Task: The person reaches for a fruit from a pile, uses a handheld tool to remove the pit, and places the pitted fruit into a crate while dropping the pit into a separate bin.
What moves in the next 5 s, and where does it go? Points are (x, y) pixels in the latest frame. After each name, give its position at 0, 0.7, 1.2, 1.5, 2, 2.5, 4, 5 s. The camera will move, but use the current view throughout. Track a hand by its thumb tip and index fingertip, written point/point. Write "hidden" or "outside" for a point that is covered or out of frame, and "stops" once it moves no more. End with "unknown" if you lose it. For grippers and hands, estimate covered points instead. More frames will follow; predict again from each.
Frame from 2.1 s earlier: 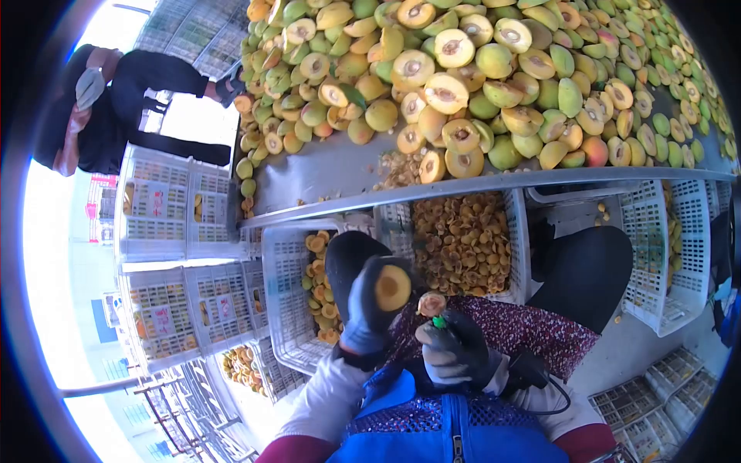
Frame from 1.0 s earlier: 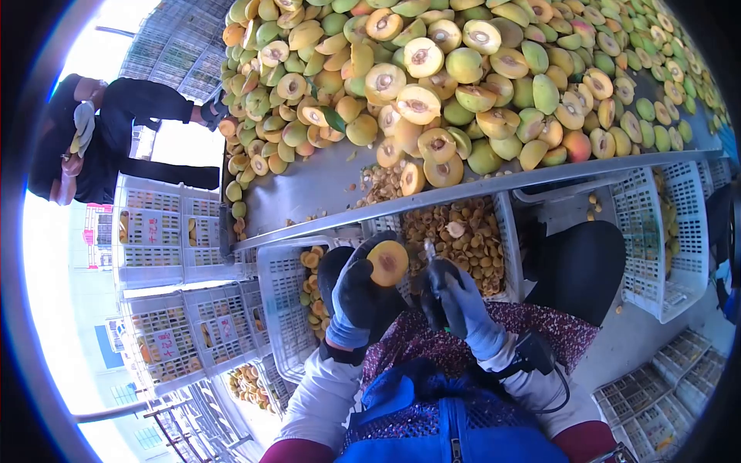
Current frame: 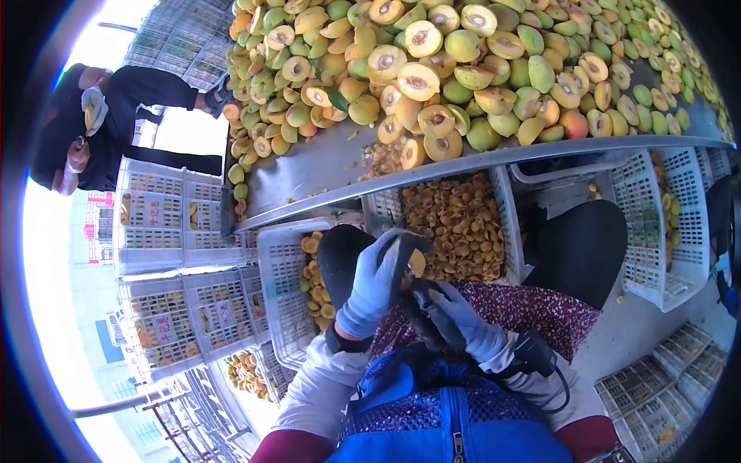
green-handled pitting tool: (415, 289) (414, 310) (411, 290) (421, 266) (429, 231) (427, 233) (412, 287) (410, 289)
yellow fruit half: (415, 264) (407, 291) (297, 260) hidden hidden hidden hidden hidden
yellow-green fruit half: (364, 109) (364, 109) (364, 109) (364, 104) (404, 203) (399, 245) (409, 268) (303, 252)
fruit pit with yellow flesh: (408, 275) (407, 291) (405, 272) (420, 250) (435, 211) hidden hidden hidden
left hand: (413, 261)/(416, 241) (418, 279)/(426, 267) (301, 258)/(298, 253) (381, 116)/(346, 95) (388, 196)/(400, 184) (399, 242)/(392, 223) (394, 259)/(405, 248) (317, 247)/(308, 238)
right hand: (423, 291)/(408, 286) (425, 298)/(424, 331) (422, 279)/(414, 313) (428, 259)/(419, 287) (435, 231)/(420, 251) (411, 270)/(412, 236) (409, 302)/(408, 287) (421, 279)/(413, 309)

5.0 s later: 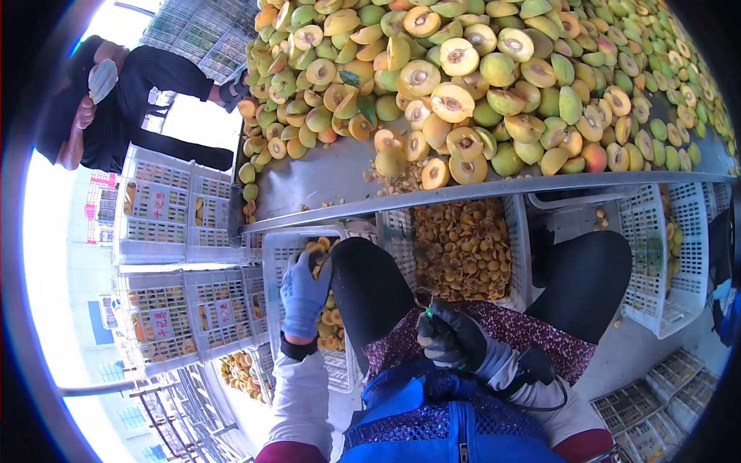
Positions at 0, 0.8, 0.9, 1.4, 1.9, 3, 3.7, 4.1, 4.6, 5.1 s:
green-handled pitting tool: (428, 311) (448, 281) (446, 291) (442, 311) hidden (431, 305) (460, 280) (458, 301) (451, 310) (441, 334)
yellow fruit half: (390, 161) (429, 271) (429, 280) (438, 301) (448, 301) hidden hidden hidden hidden hidden
orange-yellow fruit half: (434, 174) (434, 174) (434, 174) (434, 174) (434, 174) (434, 174) (445, 264) (452, 288) (454, 293) (432, 314)
left hand: (333, 260)/(324, 251) (423, 260)/(436, 243) (423, 268)/(438, 254) (441, 294)/(444, 276) (444, 296)/(450, 280) (373, 215)/(367, 210) (439, 250)/(432, 245) (445, 281)/(453, 268) (446, 284)/(457, 272) (427, 301)/(439, 297)
right hand: (439, 301)/(430, 331) (443, 294)/(449, 280) (439, 304)/(443, 290) (438, 330)/(441, 299) (447, 330)/(430, 325) (439, 307)/(430, 313) (453, 296)/(455, 278) (451, 318)/(458, 300) (461, 316)/(438, 331) (453, 325)/(456, 353)

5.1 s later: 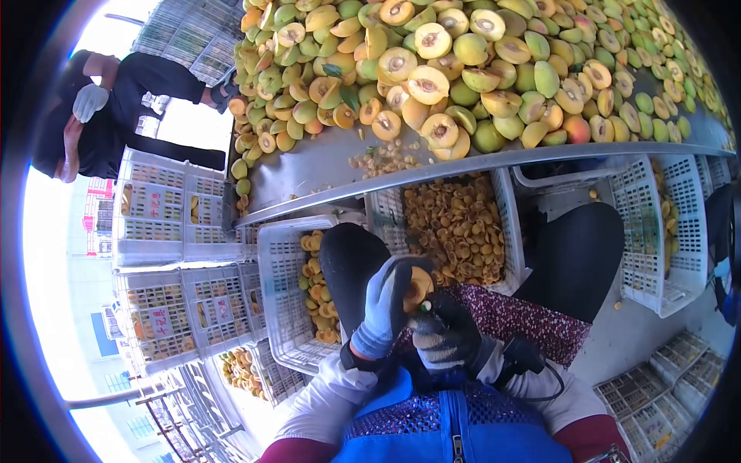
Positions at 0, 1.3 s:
green-handled pitting tool: (425, 307) (439, 273)
orange-yellow fruit half: (386, 125) (431, 252)
left hand: (408, 273)/(423, 270) (421, 234)/(436, 238)
right hand: (437, 298)/(442, 327) (433, 290)/(437, 268)

